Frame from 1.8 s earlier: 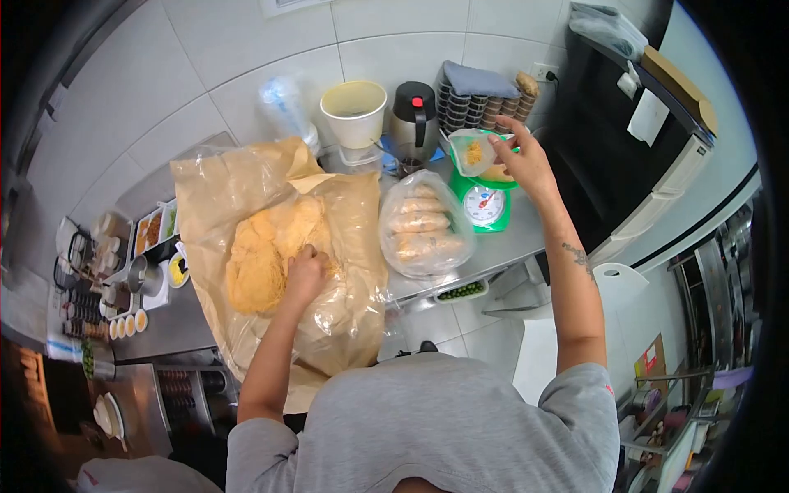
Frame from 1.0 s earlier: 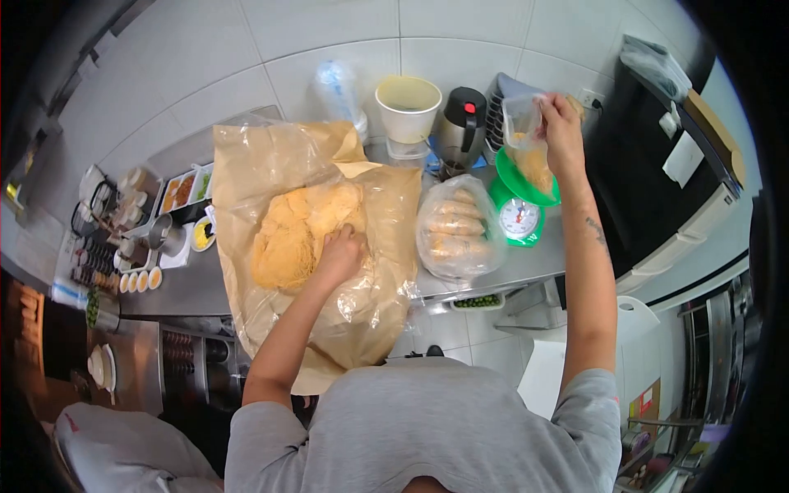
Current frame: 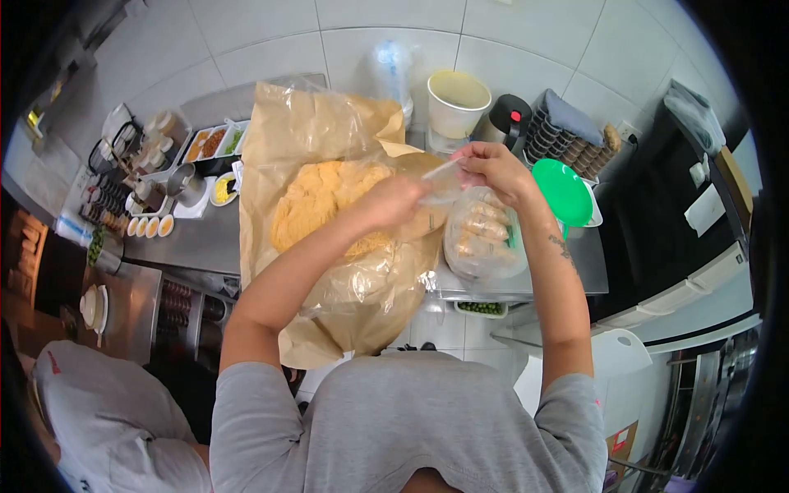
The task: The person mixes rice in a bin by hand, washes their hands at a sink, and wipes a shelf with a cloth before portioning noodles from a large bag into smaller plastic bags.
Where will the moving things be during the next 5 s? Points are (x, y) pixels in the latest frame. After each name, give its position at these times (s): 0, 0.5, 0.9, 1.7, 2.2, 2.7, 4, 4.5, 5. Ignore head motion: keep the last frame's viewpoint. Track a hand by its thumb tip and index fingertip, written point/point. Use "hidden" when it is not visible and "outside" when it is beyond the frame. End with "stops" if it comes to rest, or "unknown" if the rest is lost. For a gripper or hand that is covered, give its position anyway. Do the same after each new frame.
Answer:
small clear plastic bag of noodles: (425, 200) (416, 205) (403, 203) (406, 168) (378, 195) (394, 202) (446, 209) (506, 206) (496, 222)
left hand: (422, 210)/(420, 197) (415, 158)/(407, 156) (396, 150)/(386, 154) (362, 182)/(355, 171) (352, 182)/(358, 176) (383, 181)/(395, 180) (442, 210)/(436, 192) (495, 238)/(511, 199) (487, 215)/(500, 213)
right hand: (462, 163)/(453, 160) (394, 206)/(391, 171) (384, 200)/(385, 188) (414, 150)/(418, 143) (438, 157)/(435, 150) (404, 181)/(388, 173) (456, 208)/(454, 185) (503, 200)/(514, 191) (511, 248)/(521, 229)

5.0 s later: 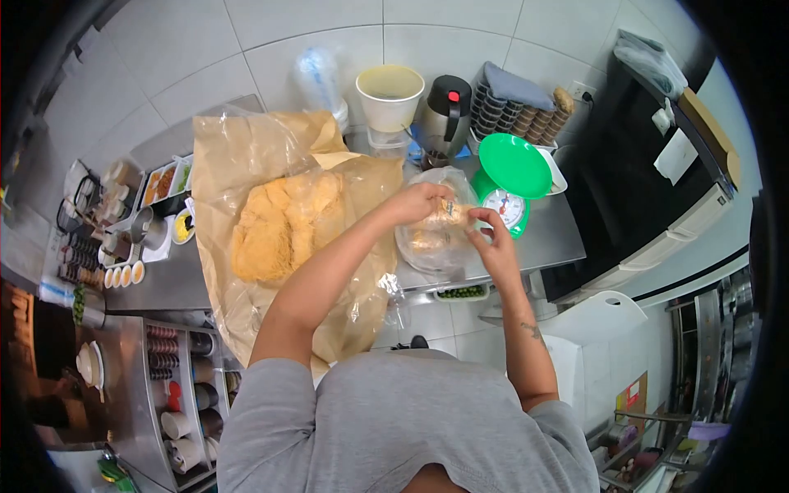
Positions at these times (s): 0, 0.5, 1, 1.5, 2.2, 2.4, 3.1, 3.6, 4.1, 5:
small clear plastic bag of noodles: (446, 211) (449, 184) (419, 205) (419, 205) (457, 204) (447, 210) (430, 200) hidden hidden hidden
small clear plastic bag for noodles: hidden hidden hidden hidden hidden hidden (313, 73) (305, 22) (354, 168) (414, 221)
handful of yellow noodles: hidden hidden hidden hidden hidden hidden hidden hidden (296, 219) (276, 187)
left hand: (436, 205)/(450, 201) (430, 192)/(438, 166) (384, 164)/(382, 153) (420, 216)/(406, 184) (448, 224)/(450, 191) (442, 210)/(448, 195) (325, 59)/(311, 45) outside (298, 213)/(284, 216) (247, 137)/(245, 137)
right hand: (466, 235)/(474, 214) (460, 206)/(457, 199) (434, 197)/(422, 183) (446, 193)/(393, 169) (475, 190)/(452, 178) (492, 198)/(498, 182) (435, 225)/(436, 201) (409, 173)/(417, 139) (413, 162)/(403, 144) (445, 199)/(445, 194)

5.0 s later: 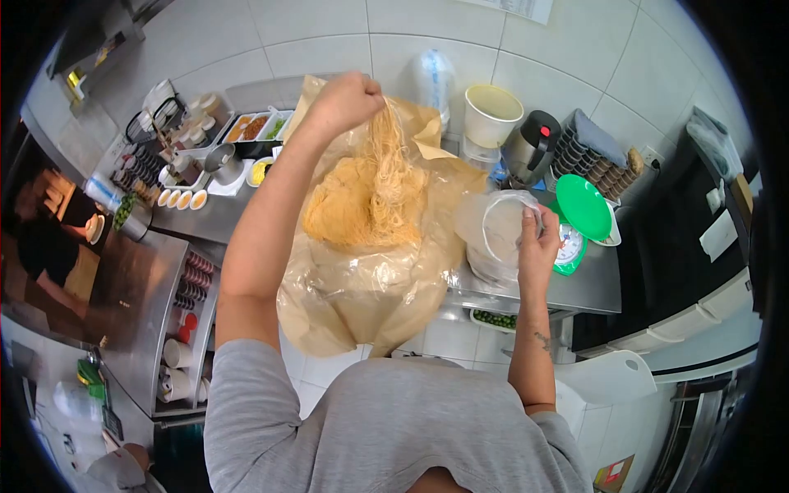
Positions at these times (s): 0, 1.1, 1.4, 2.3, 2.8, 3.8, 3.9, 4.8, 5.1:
small clear plastic bag for noodles: (496, 224) (483, 227) (478, 220) (454, 207) (409, 204) (419, 194) (420, 198) (426, 201) (434, 201)
handful of yellow noodles: (391, 154) (382, 100) (371, 74) (395, 176) (394, 182) (409, 206) (401, 196) (419, 176) hidden
left hand: (380, 102)/(375, 102) (369, 40)/(372, 29) outside/(354, 5) (383, 175)/(386, 150) (392, 190)/(399, 160) (395, 208)/(394, 201) (397, 186)/(398, 186) (422, 163)/(417, 151) (417, 191)/(419, 174)
right hand: (528, 211)/(528, 208) (504, 205)/(501, 201) (500, 198)/(497, 194) (475, 182)/(475, 176) (410, 173)/(407, 172) (436, 151)/(434, 160) (437, 157)/(434, 164) (447, 157)/(443, 172) (455, 159)/(452, 170)

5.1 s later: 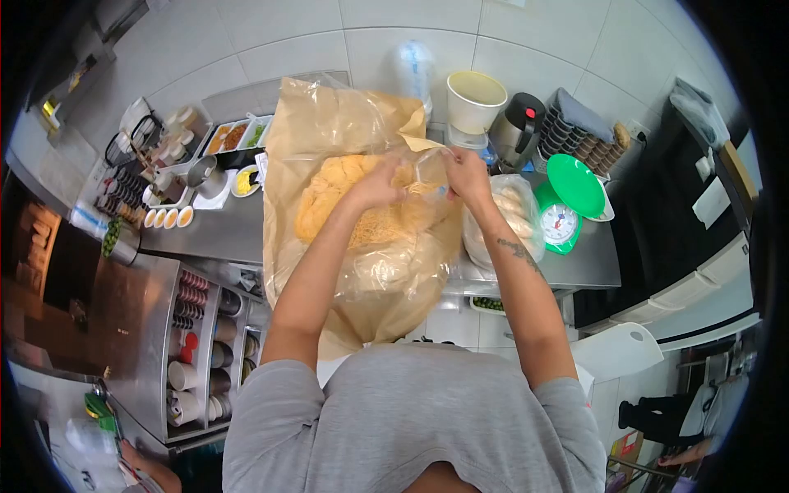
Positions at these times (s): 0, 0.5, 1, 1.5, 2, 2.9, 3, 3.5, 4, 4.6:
small clear plastic bag for noodles: (427, 194) (438, 163) (582, 151) (591, 170) (591, 163) (402, 204) (405, 201) (415, 197) (418, 197) (416, 208)
left hand: (408, 185)/(408, 167) (432, 113)/(435, 106) (379, 289)/(389, 274) (374, 206)/(373, 200) (397, 258)/(391, 242) (393, 164)/(398, 162) (388, 133)/(391, 134) outside outside (421, 193)/(426, 187)
right hand: (444, 149)/(442, 161) (475, 105)/(462, 116) (612, 113)/(599, 112) (610, 142)/(617, 141) (616, 124)/(608, 124) (421, 160)/(415, 168) (423, 157)/(417, 166) (432, 157)/(432, 148) (438, 180)/(439, 172) (435, 186)/(429, 163)

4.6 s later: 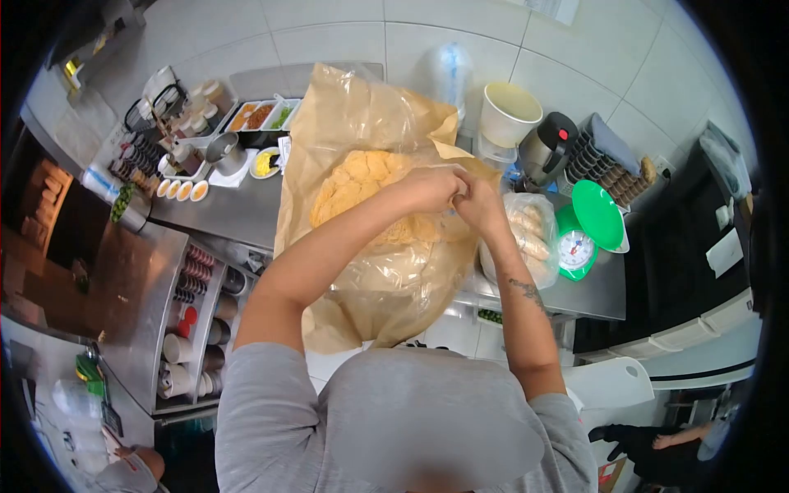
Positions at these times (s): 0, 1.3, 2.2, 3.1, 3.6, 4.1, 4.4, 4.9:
small clear plastic bag for noodles: (439, 217) (455, 203) (418, 202) (432, 172) (391, 189) (419, 198) (438, 203) (460, 215)
left hand: (447, 202)/(451, 197) (343, 78)/(359, 71) (414, 189)/(408, 179) (392, 190)/(380, 168) (364, 179)/(368, 175) (414, 181)/(421, 184) (420, 187)/(430, 184) (458, 207)/(463, 199)
right hand: (461, 197)/(458, 172) (491, 178)/(491, 168) (466, 186)/(461, 179) (443, 164)/(443, 161) (476, 170)/(481, 160) (431, 183)/(415, 173) (434, 192)/(432, 180) (483, 211)/(472, 190)

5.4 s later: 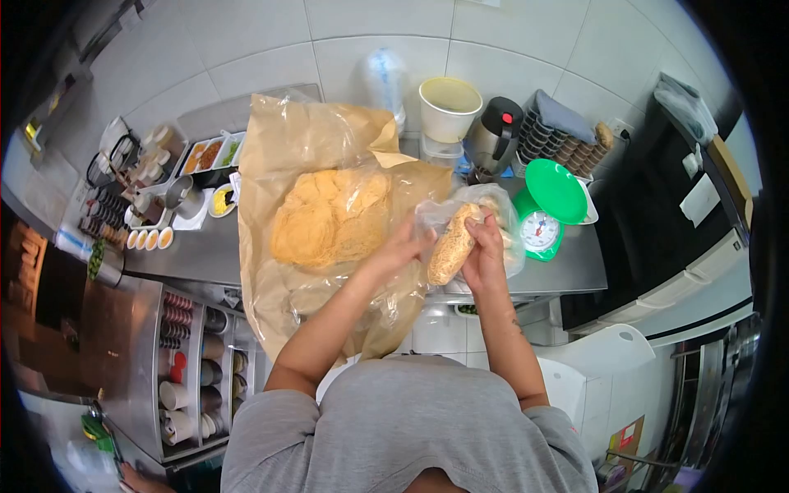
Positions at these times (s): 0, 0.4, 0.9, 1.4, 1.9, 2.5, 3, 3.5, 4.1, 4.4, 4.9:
small clear plastic bag for noodles: (454, 242) (481, 212) (479, 222) (469, 229) (473, 210) (473, 210) (473, 210) (473, 210) (473, 210) (473, 210) hidden
empty clear plastic bag: hidden hidden hidden hidden hidden hidden hidden (376, 78) (377, 36) (508, 73) (476, 166)
empty clear plastic bag: hidden hidden hidden hidden hidden hidden hidden hidden (351, 80) (366, 121) hidden
left hand: (439, 234)/(435, 209) (470, 199)/(477, 196) (480, 208)/(480, 204) (454, 235)/(453, 230) (339, 157)/(339, 154) (325, 220)/(325, 210) (284, 153)/(281, 148) (333, 243)/(332, 233) (335, 92)/(312, 66) (342, 121)/(339, 110) (456, 176)/(461, 141)
right hand: (468, 224)/(477, 209) (521, 216)/(533, 208) (490, 217)/(486, 205) (476, 217)/(476, 212) (492, 217)/(490, 203) (526, 210)/(531, 198) (475, 160)/(474, 157) (380, 42)/(385, 44) outside (561, 40)/(561, 40) (508, 123)/(507, 123)

